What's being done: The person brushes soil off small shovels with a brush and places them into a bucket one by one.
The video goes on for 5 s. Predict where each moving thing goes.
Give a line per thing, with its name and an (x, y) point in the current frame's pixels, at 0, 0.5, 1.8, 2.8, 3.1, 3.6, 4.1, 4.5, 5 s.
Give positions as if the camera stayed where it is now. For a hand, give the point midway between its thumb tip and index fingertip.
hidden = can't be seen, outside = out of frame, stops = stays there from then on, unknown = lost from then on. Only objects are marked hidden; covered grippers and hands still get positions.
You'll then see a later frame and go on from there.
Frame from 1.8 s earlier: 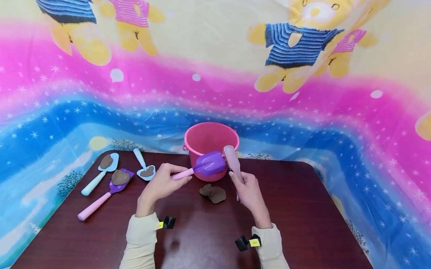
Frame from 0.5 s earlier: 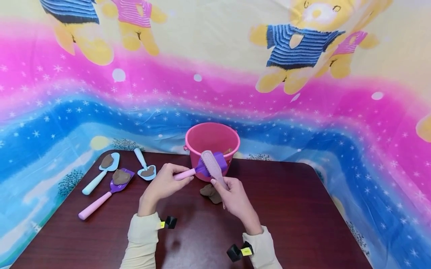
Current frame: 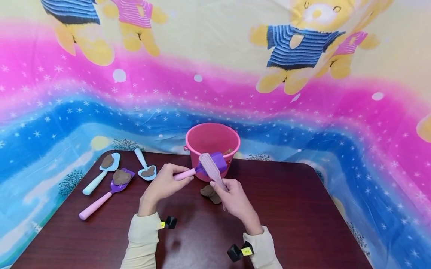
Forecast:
pink cleaning brush: (214, 173) (220, 171) (231, 169) (243, 166) (245, 167) (246, 179) (241, 181) stops
purple shovel with pink handle: (199, 170) (201, 168) (201, 169) (201, 166) (200, 163) (201, 160) (198, 149) (201, 144) (203, 141)
left hand: (195, 177) (195, 177) (194, 176) (195, 175) (194, 172) (195, 169) (192, 158) (194, 151) (198, 147)
right hand: (213, 188) (221, 187) (231, 183) (243, 181) (246, 182) (250, 194) (247, 197) (245, 197) (243, 197)

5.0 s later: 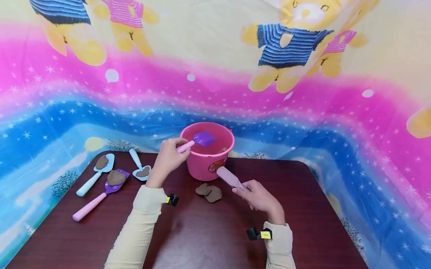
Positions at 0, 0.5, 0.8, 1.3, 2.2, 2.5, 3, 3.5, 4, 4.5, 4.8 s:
purple shovel with pink handle: (197, 140) (195, 146) (193, 145) (192, 147) stops
left hand: (192, 146) (195, 145) (193, 144) (194, 142) (180, 140) (168, 148) (140, 166) (110, 192) (103, 201) stops

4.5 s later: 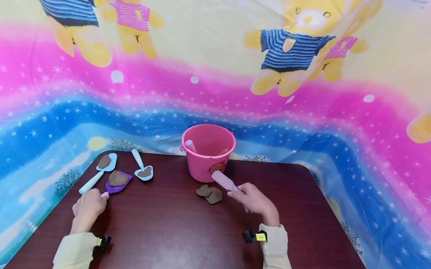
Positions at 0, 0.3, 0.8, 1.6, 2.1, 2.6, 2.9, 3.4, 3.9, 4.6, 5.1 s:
pink cleaning brush: (228, 184) (227, 184) (225, 184) (208, 181) (201, 182) (196, 187) (199, 187) (202, 185) (205, 185) (206, 185) (216, 183)
purple shovel with pink handle: (110, 190) (113, 186) (138, 185) (183, 181) (185, 179) (184, 184) (184, 186) (187, 185) (182, 185) (180, 186) (175, 184)
left hand: (105, 200) (107, 199) (132, 195) (176, 187) (182, 185) (184, 189) (182, 191) (182, 192) (177, 193) (175, 194) (170, 192)
right hand: (232, 199) (232, 199) (230, 199) (211, 196) (204, 197) (201, 202) (201, 201) (206, 200) (209, 199) (209, 198) (218, 196)

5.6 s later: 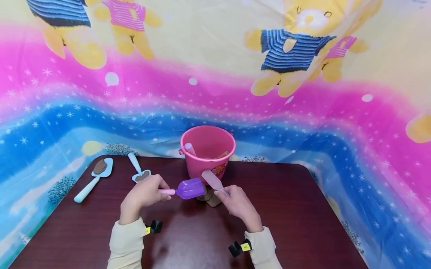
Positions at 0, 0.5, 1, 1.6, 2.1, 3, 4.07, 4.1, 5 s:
pink cleaning brush: (216, 185) (211, 184) (206, 185) (205, 186) (209, 184) (218, 179) (218, 179) (218, 179) (202, 187)
purple shovel with pink handle: (180, 191) (192, 188) (194, 185) (191, 184) stops
left hand: (173, 197) (186, 193) (191, 191) (187, 190) stops
right hand: (220, 199) (214, 198) (209, 199) (208, 201) (212, 198) (221, 193) (220, 193) (219, 193) (204, 202)

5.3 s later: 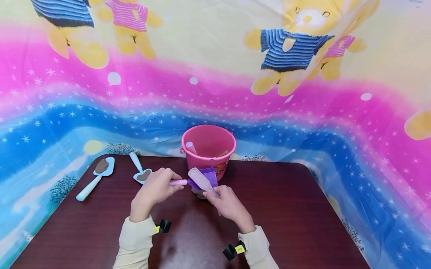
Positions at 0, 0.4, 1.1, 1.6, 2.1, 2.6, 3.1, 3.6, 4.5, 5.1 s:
pink cleaning brush: (205, 185) (205, 184) (216, 179) (222, 177) (217, 178) (209, 181) (204, 184) (210, 182) (223, 177) (226, 176)
left hand: (186, 186) (186, 186) (180, 184) (178, 183) (181, 184) (186, 185) (186, 185) (184, 184) (177, 182) (179, 184)
right hand: (206, 198) (207, 198) (218, 192) (224, 190) (219, 192) (210, 195) (209, 200) (214, 197) (228, 193) (231, 192)

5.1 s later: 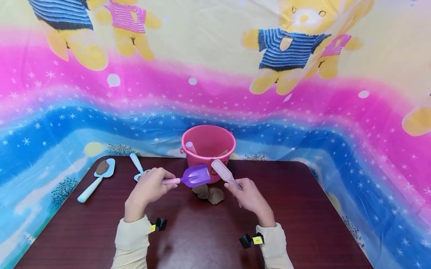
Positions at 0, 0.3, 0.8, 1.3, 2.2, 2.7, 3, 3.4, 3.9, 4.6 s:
pink cleaning brush: (226, 176) (227, 176) (225, 176) (224, 176) (211, 178) (212, 178) (215, 176) (220, 173) (225, 171) (231, 169)
purple shovel with pink handle: (185, 179) (187, 181) (193, 183) (198, 184) (200, 178) (199, 178) (198, 176) (196, 175) (193, 173) (192, 172)
left hand: (179, 184) (182, 188) (186, 192) (191, 194) (198, 188) (194, 187) (194, 186) (191, 183) (187, 182) (187, 181)
right hand: (231, 191) (230, 191) (229, 191) (229, 190) (214, 194) (213, 193) (215, 190) (222, 189) (227, 187) (233, 184)

